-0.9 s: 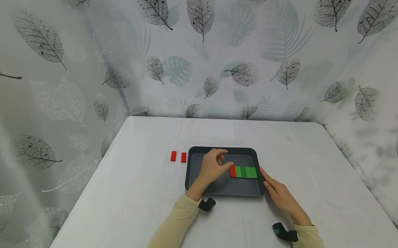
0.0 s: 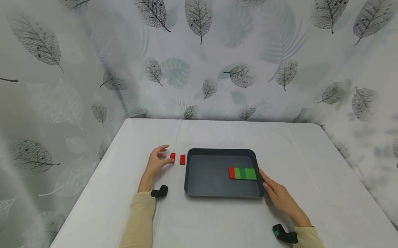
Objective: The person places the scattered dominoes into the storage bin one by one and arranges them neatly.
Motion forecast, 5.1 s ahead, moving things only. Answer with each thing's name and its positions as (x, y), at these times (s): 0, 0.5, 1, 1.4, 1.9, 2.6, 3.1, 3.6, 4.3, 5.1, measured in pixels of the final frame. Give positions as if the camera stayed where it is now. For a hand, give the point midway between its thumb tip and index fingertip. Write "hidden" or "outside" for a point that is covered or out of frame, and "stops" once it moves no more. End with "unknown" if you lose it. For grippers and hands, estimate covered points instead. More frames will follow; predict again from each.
red domino: (173, 158) (173, 158) (172, 157) (170, 156) (169, 147) (204, 149) (225, 160) (227, 169) (226, 172) (227, 173)
left hand: (173, 152) (173, 157) (173, 158) (172, 156) (172, 148) (206, 150) (227, 161) (229, 169) (228, 172) (229, 173)

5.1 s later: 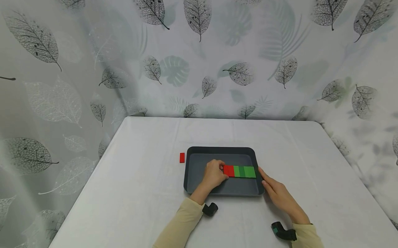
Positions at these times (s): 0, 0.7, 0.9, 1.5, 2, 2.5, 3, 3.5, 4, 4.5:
red domino: (182, 158) (182, 158) (182, 158) (182, 158) (182, 158) (182, 157) (176, 150) (179, 141) (197, 146) (214, 157)
left hand: (228, 171) (200, 139) (181, 136) (182, 151) (182, 157) (183, 158) (178, 151) (181, 141) (198, 147) (215, 157)

